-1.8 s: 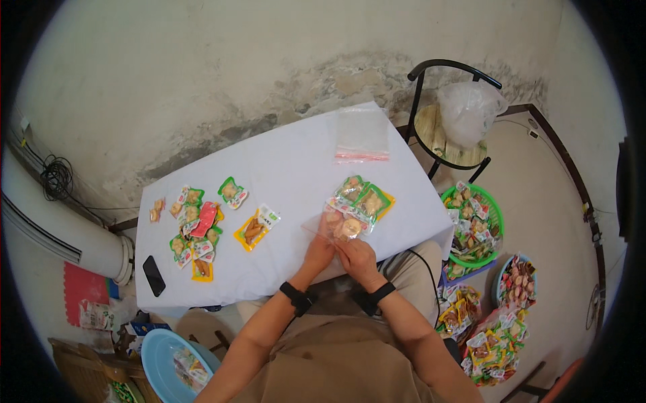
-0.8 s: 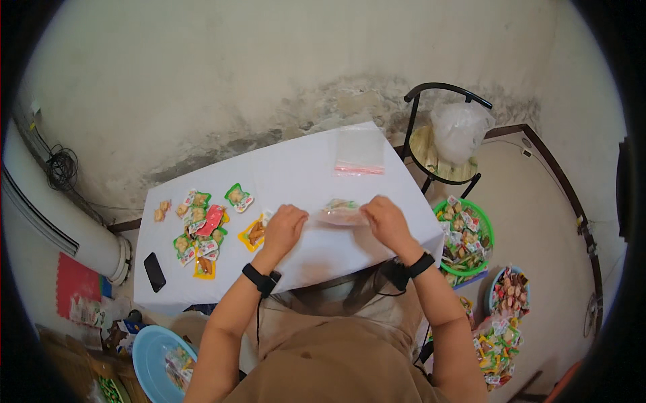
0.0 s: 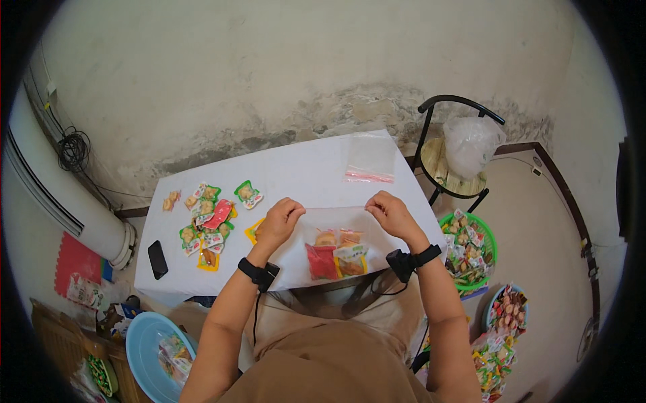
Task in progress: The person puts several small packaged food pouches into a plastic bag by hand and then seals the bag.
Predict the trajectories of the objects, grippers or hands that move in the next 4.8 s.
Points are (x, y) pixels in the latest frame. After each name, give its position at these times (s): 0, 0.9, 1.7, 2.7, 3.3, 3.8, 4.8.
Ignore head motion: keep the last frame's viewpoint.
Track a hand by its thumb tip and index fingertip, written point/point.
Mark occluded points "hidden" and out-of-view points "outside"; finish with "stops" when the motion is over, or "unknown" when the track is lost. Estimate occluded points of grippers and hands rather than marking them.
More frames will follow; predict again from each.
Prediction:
clear zip bag filled with snacks: (336, 247) (336, 250) (227, 281) (171, 346) (175, 352) stops
clear zip bag: hidden hidden hidden hidden hidden (370, 159) (328, 207)
clear zip bag: hidden hidden hidden hidden hidden (371, 156) (351, 195)
left hand: (301, 211)/(299, 212) (341, 215)/(338, 212) (220, 270)/(223, 268) (161, 355)/(163, 354) (161, 378)/(160, 380) (217, 261)/(218, 257) (323, 254)/(325, 245)
right hand: (370, 210)/(370, 209) (355, 210)/(356, 208) (359, 227)/(362, 231) (338, 263)/(341, 264) (348, 252)/(351, 249) (387, 188)/(391, 182) (345, 236)/(350, 236)

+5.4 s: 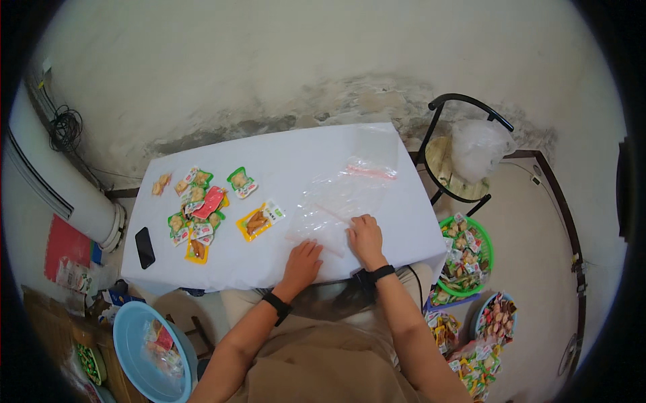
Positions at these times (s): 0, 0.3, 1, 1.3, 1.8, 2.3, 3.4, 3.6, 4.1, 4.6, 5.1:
clear zip bag: (323, 222) (323, 213) (330, 213) (329, 222) (329, 225) (332, 213) (343, 213) stops
clear zip bag: (348, 196) (350, 194) (376, 151) stops
yellow pouch with white label: (260, 220) (260, 220) (260, 220) (260, 220) (260, 220) (260, 220) (263, 221) (260, 225) (264, 237) (306, 254) (305, 255)
left hand: (320, 262)/(321, 246) (322, 257)/(322, 237) (305, 237)/(306, 233) (311, 252)/(313, 249) (315, 265)/(319, 260) (329, 259)/(331, 255) (276, 221)/(275, 198) (268, 224)/(277, 207) (246, 229)/(246, 233) (293, 265)/(292, 257) (292, 267)/(292, 259)
right hand: (349, 231)/(353, 225) (356, 225)/(359, 225) (403, 170)/(404, 167) (388, 182)/(389, 180) (381, 186)/(381, 184) (340, 247)/(341, 240) (343, 243)/(343, 240) (343, 242)/(344, 240) (342, 244)/(341, 239) stops

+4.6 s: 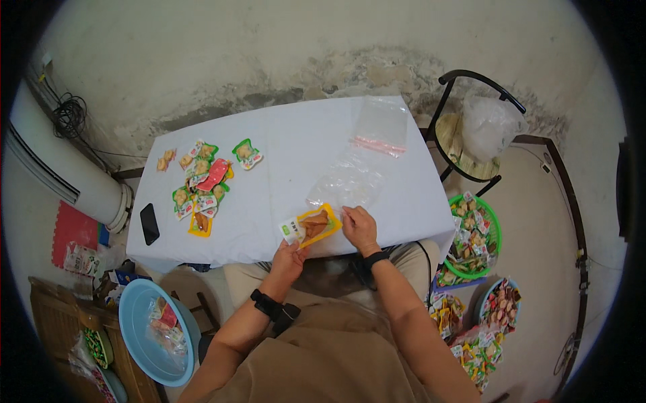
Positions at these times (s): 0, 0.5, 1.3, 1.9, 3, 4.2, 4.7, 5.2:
yellow pouch with white label: (310, 227) (311, 228) (347, 190) (342, 171) (344, 165) stops
green pouch with white label: (247, 154) (247, 154) (247, 154) (247, 154) (247, 153) (313, 222) stops
left hand: (297, 239)/(297, 231) (296, 241)/(296, 232) (330, 211)/(336, 199) (339, 190)/(343, 189) (253, 166)/(253, 162) (294, 236)/(298, 231) (290, 234)/(295, 227) (291, 237)/(296, 233)

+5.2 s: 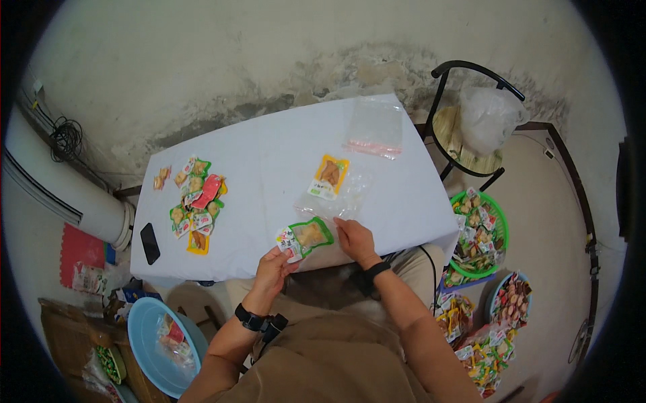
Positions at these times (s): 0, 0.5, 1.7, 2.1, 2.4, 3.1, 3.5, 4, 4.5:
clear zip bag: (334, 193) (334, 194) (338, 194) (341, 193) (345, 194) stops
green pouch with white label: (305, 238) (316, 227) (342, 206) (353, 199) (359, 199) (370, 187) stops
red snack pouch: (208, 191) (208, 191) (208, 191) (208, 191) (208, 191) (208, 191) (208, 191) (211, 190) (260, 211)
left hand: (287, 250)/(292, 246) (303, 238)/(307, 233) (328, 217)/(334, 214) (344, 211)/(348, 205) (341, 210)/(343, 214) (351, 217)/(359, 204) (286, 220)/(286, 209) (208, 204)/(206, 201) (235, 215)/(240, 216)

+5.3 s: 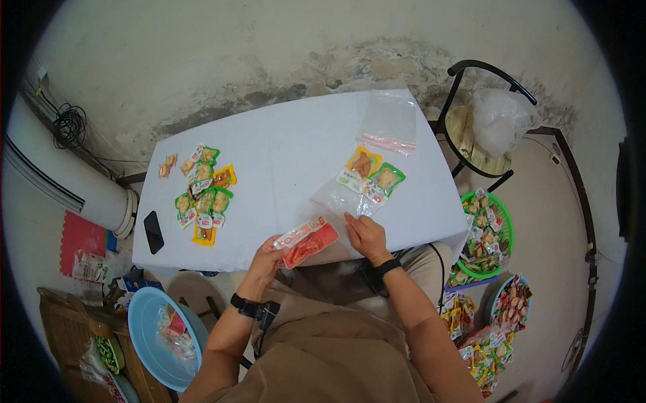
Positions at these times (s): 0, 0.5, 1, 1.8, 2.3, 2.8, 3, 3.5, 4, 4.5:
red snack pouch: (307, 242) (329, 215) (349, 187) (363, 168) (356, 172) stops
green pouch with white label: (220, 205) (220, 205) (220, 205) (220, 205) (220, 205) (219, 204) (230, 202) (267, 207) stops
green pouch with white label: (205, 206) (205, 206) (205, 206) (205, 206) (205, 206) (206, 205) (217, 196) (253, 200) stops
yellow pouch with white label: (205, 234) (205, 234) (205, 234) (205, 234) (205, 234) (205, 234) (205, 229) (221, 209) (226, 221) (226, 221)
yellow pouch with white label: (220, 179) (220, 179) (220, 179) (220, 179) (220, 179) (220, 179) (220, 179) (220, 179) (235, 177) (241, 175)
green pouch with white label: (203, 174) (203, 174) (203, 174) (203, 174) (203, 174) (203, 174) (203, 174) (203, 174) (219, 175) (225, 175)
left hand: (286, 247)/(286, 236) (311, 221)/(312, 213) (336, 203)/(338, 194) (337, 186)/(343, 182) (307, 214)/(308, 206) (225, 221)/(204, 208) (237, 220)/(218, 202) (245, 214)/(235, 195) (231, 201)/(228, 188) (209, 200)/(199, 188)

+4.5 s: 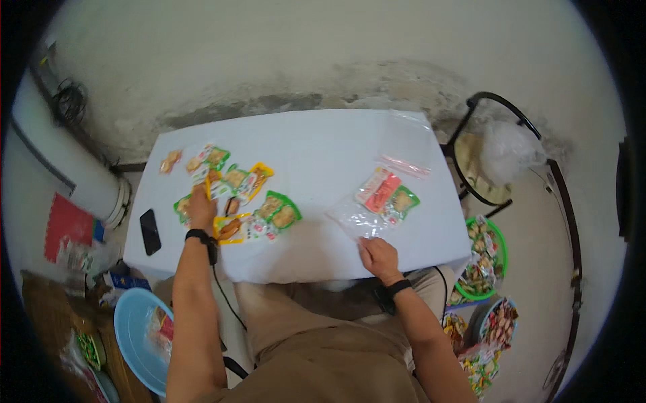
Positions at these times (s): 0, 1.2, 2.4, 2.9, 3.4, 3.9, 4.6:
clear zip bag: (374, 205) (377, 204) (383, 210) stops
yellow pouch with white label: (205, 185) (312, 250) (356, 270) (375, 260) (389, 236) (383, 218) (395, 201)
left hand: (215, 201)/(205, 188) (296, 234)/(300, 229) (351, 227)/(352, 225) (367, 231)/(366, 226) (375, 243)/(377, 240) (378, 251)/(379, 248) (372, 252)/(375, 248)
right hand: (365, 247)/(365, 242) (360, 248)/(363, 236) (362, 273)/(355, 266) (382, 263)/(380, 252) (389, 247)/(388, 238) (384, 237)/(385, 226) (397, 226)/(397, 218)

